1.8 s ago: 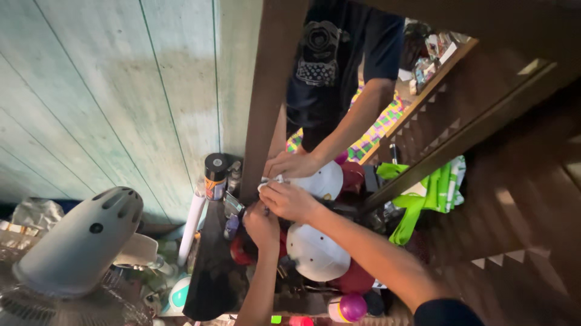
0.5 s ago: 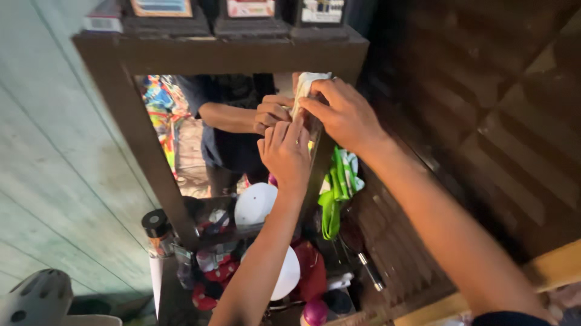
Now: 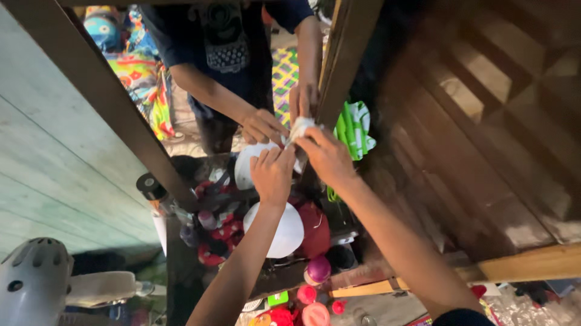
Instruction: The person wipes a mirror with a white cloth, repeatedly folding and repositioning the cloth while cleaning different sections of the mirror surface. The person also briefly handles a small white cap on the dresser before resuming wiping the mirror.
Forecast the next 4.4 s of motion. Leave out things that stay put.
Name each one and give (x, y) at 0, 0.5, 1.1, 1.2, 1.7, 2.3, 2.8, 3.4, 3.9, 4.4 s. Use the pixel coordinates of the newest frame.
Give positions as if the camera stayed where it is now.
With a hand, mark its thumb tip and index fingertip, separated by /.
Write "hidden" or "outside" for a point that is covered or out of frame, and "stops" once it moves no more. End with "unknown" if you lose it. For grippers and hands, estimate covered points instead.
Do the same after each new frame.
white cloth: (300, 138) (277, 189) (215, 204) (205, 206) (184, 186) (190, 198) (222, 200) (281, 189) (268, 223) (269, 237)
left hand: (291, 154)/(290, 149) (272, 192)/(267, 191) (209, 206)/(204, 206) (197, 207)/(194, 209) (175, 189)/(171, 190) (180, 202)/(178, 206) (217, 202)/(214, 204) (274, 190)/(271, 189) (255, 229)/(245, 222) (268, 245)/(268, 238)
right hand: (308, 149)/(297, 141) (288, 192)/(285, 186) (225, 202)/(226, 199) (214, 204)/(215, 201) (193, 189)/(193, 184) (203, 204)/(194, 195) (237, 201)/(229, 195) (289, 190)/(288, 185) (278, 218)/(278, 205) (288, 220)/(286, 211)

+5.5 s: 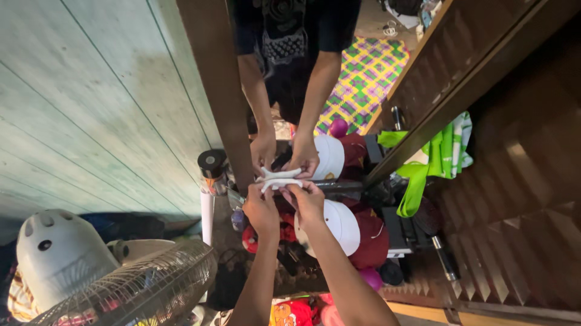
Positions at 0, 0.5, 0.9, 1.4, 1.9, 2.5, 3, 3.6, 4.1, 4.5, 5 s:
white cloth: (281, 184) (293, 123) (322, 33) outside (272, 39) (258, 150) (261, 180) (270, 125) outside (298, 129) (285, 171)
left hand: (268, 186)/(264, 186) (272, 129)/(262, 129) (290, 30)/(271, 31) (290, 29)/outside (250, 66)/(255, 16) (253, 167)/(252, 151) (258, 190)/(258, 181) (274, 146)/(268, 130) (293, 10)/outside (282, 143)/(292, 123) (279, 179)/(282, 172)
right hand: (290, 184)/(294, 182) (309, 124)/(314, 120) (353, 49)/(382, 29) (321, 45)/outside (305, 74)/(276, 36) (269, 163)/(266, 154) (274, 192)/(274, 189) (296, 148)/(282, 129) (349, 23)/outside (314, 139)/(307, 133) (299, 179)/(296, 175)

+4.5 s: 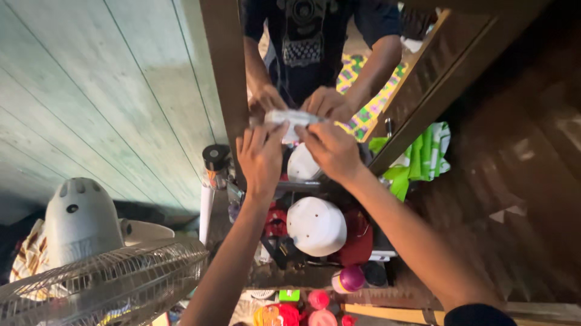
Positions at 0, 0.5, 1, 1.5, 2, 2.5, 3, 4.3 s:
white cloth: (291, 128) (280, 168) (284, 169) (326, 52) (350, 92) (319, 170) (315, 172) (364, 154)
left hand: (278, 139)/(286, 123) (274, 175)/(277, 168) (281, 177)/(282, 170) (311, 81)/(310, 61) (322, 106)/(346, 84) (306, 180)/(315, 169) (308, 183)/(312, 175) (352, 167)/(365, 150)
right hand: (304, 137)/(298, 131) (291, 176)/(289, 172) (300, 181)/(296, 173) (343, 75)/(333, 52) (361, 112)/(357, 94) (326, 178)/(327, 175) (328, 183)/(326, 175) (372, 167)/(373, 156)

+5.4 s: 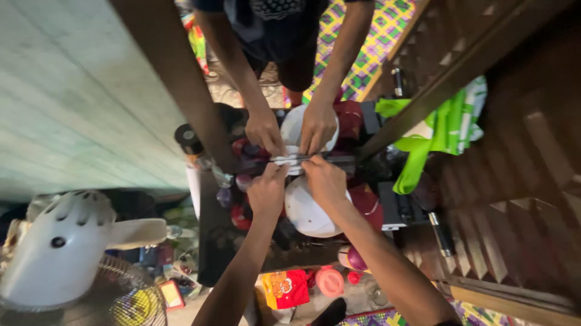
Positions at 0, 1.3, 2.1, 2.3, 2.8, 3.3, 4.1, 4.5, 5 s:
white cloth: (292, 166) (336, 215) (418, 177) (519, 69) outside outside (222, 88) (235, 153) (229, 140)
left hand: (282, 173)/(286, 167) (322, 222)/(318, 211) (402, 192)/(399, 179) (470, 103)/(474, 84) (513, 38)/outside (345, 33)/outside (210, 131)/(202, 111) (242, 175)/(237, 164) (251, 163)/(250, 158)
right hand: (308, 168)/(304, 167) (370, 227)/(367, 202) (430, 177)/(429, 153) (540, 79)/(555, 43) (522, 38)/outside (388, 16)/outside (226, 120)/(206, 106) (239, 170)/(232, 164) (241, 163)/(224, 153)

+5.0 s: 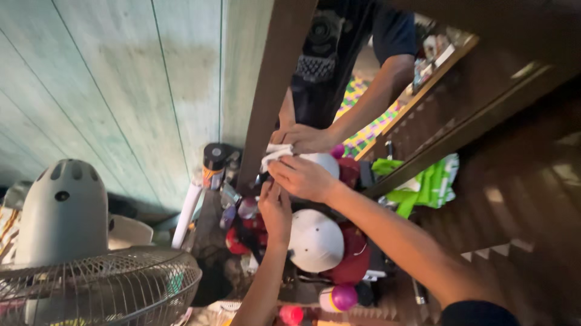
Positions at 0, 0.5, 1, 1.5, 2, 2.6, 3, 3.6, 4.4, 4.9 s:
white cloth: (274, 161) (375, 21) (547, 72) (555, 94) (395, 189) (341, 204) (286, 194) (320, 180) (438, 163) (382, 233)
left hand: (284, 186)/(284, 181) (353, 102)/(359, 75) (491, 119)/(515, 95) (500, 122)/(543, 102) (384, 198)/(403, 189) (335, 209)/(341, 204) (280, 200)/(281, 195) (310, 187)/(311, 178) (410, 169)/(398, 137) (377, 238)/(372, 225)
right hand: (282, 181)/(271, 169) (370, 87)/(355, 52) (529, 107)/(543, 74) (551, 121)/(575, 101) (401, 206)/(408, 197) (349, 210)/(351, 207) (292, 199)/(293, 195) (331, 184)/(333, 178) (483, 161)/(515, 138) (421, 241)/(434, 222)

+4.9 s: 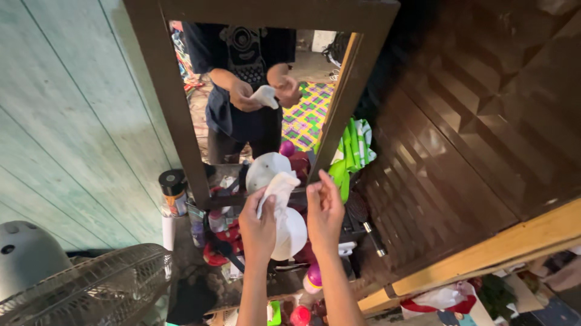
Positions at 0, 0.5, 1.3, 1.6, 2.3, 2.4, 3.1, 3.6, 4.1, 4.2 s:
white cloth: (279, 193) (299, 188) (315, 68) (311, 71) (229, 122) (223, 155) (206, 189) (190, 143) (185, 44) (219, 38)
left hand: (273, 198)/(271, 190) (291, 199)/(283, 179) (298, 88)/(288, 83) (290, 85)/(284, 85) (217, 145)/(215, 149) (212, 169)/(211, 171) (202, 196)/(204, 198) (197, 156)/(198, 160) (198, 84)/(180, 62) (225, 77)/(212, 56)
right hand: (307, 189)/(315, 173) (308, 188)/(304, 181) (312, 96)/(321, 69) (297, 99)/(307, 66) (233, 144)/(215, 128) (229, 166)/(208, 154) (212, 193)/(202, 187) (199, 151)/(187, 141) (200, 63)/(181, 46) (231, 59)/(216, 43)

